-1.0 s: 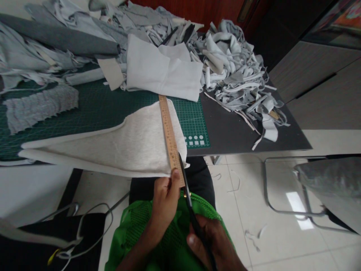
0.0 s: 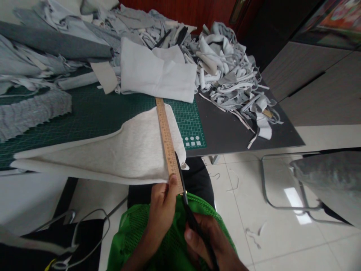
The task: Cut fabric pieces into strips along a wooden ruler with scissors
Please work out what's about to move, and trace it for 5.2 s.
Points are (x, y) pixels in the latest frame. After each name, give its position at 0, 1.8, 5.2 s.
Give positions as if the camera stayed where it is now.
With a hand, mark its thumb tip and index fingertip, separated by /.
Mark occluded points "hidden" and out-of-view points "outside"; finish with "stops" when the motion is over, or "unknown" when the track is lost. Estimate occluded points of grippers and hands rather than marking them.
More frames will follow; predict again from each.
wooden ruler: (169, 145) (172, 151) (160, 148)
black scissors: (187, 205) (187, 208) (216, 174)
tapered white fabric piece: (127, 151) (129, 154) (167, 156)
left hand: (174, 175)/(175, 196) (175, 180)/(168, 203) (156, 175)/(161, 175)
right hand: (185, 237)/(189, 247) (178, 242)/(184, 249) (209, 193)/(220, 197)

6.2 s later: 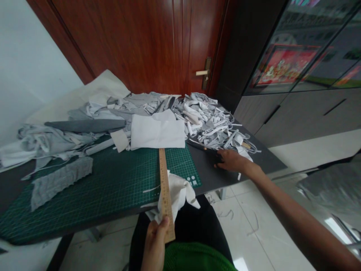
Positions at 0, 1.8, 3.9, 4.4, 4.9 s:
wooden ruler: (165, 192) (200, 168) stops
tapered white fabric piece: (176, 196) (171, 208) (136, 181) (135, 179) (131, 184)
left hand: (168, 213)/(167, 213) (152, 226)/(159, 235) (134, 219)/(132, 213) (146, 193)/(157, 198) (142, 196)/(150, 181)
right hand: (218, 164)/(218, 157) (168, 182)/(164, 183) (162, 157)/(161, 155) (167, 155)/(164, 154) (163, 156)/(161, 157)

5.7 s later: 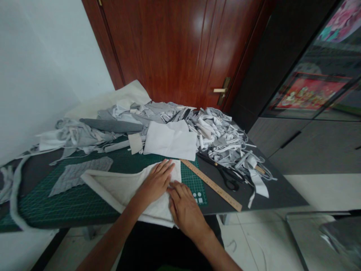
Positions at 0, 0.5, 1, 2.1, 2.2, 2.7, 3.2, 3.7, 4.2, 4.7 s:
wooden ruler: (210, 183) (210, 183) (211, 186) (179, 211) (175, 205) (170, 189) (165, 204) (167, 201) (171, 202) (172, 202)
tapered white fabric piece: (135, 190) (138, 187) (139, 185) (139, 185) (137, 184) (135, 182) (132, 187) (136, 187) stops
left hand: (169, 175)/(176, 166) (173, 167)/(175, 158) (175, 168)/(181, 162) (161, 155)/(169, 150) (161, 157)/(166, 149) (165, 161)/(165, 151) (166, 173)/(174, 163) (170, 178)/(176, 166) stops
right hand: (172, 202)/(165, 191) (178, 209)/(170, 198) (218, 193)/(213, 185) (188, 250)/(188, 214) (178, 237)/(181, 206) (164, 213)/(171, 190) (162, 212)/(166, 196) (182, 210)/(187, 202) (196, 202)/(191, 203) (192, 207)/(188, 206)

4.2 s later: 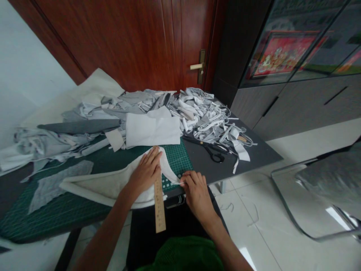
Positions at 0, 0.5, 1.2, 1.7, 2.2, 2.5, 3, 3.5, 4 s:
wooden ruler: (159, 188) (161, 188) (162, 189) (160, 189) (162, 191) (165, 196) stops
tapered white fabric piece: (124, 183) (123, 184) (122, 184) (122, 184) (124, 191) (124, 196) stops
left hand: (157, 165)/(163, 153) (158, 165)/(163, 153) (160, 167)/(166, 155) (159, 167)/(166, 155) (160, 170)/(165, 157) (161, 175)/(162, 157) (162, 176)/(163, 158) (162, 177)/(162, 160) (164, 177)/(167, 176)
right hand: (184, 183)/(180, 185) (181, 187)/(178, 187) (183, 194)/(179, 192) (167, 199)/(165, 201) (173, 214)/(175, 216) (176, 224)/(178, 224) (213, 156)/(208, 151) (216, 148)/(214, 143) (215, 149)/(215, 148)

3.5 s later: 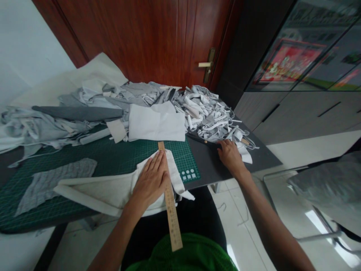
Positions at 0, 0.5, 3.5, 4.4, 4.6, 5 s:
black scissors: (210, 144) (211, 143) (176, 206) stops
left hand: (165, 172)/(166, 155) (168, 172)/(171, 171) (153, 193)/(167, 170) stops
right hand: (219, 148)/(217, 143) (219, 149)/(218, 148) (182, 217)/(170, 242) (175, 209)/(164, 230) unknown

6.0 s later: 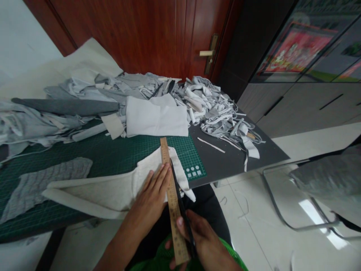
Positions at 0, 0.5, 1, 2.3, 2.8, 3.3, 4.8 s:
wooden ruler: (172, 196) (172, 196) (173, 196) (173, 198) (174, 200) (174, 201) (175, 203)
black scissors: (181, 204) (181, 204) (182, 204) (182, 199) (181, 193) (180, 190) (180, 183)
right hand: (177, 215)/(170, 225) (177, 215)/(172, 231) (177, 217)/(173, 233) (179, 208)/(174, 224) (179, 203)/(175, 214) (177, 199)/(172, 213) (176, 188)/(179, 209)

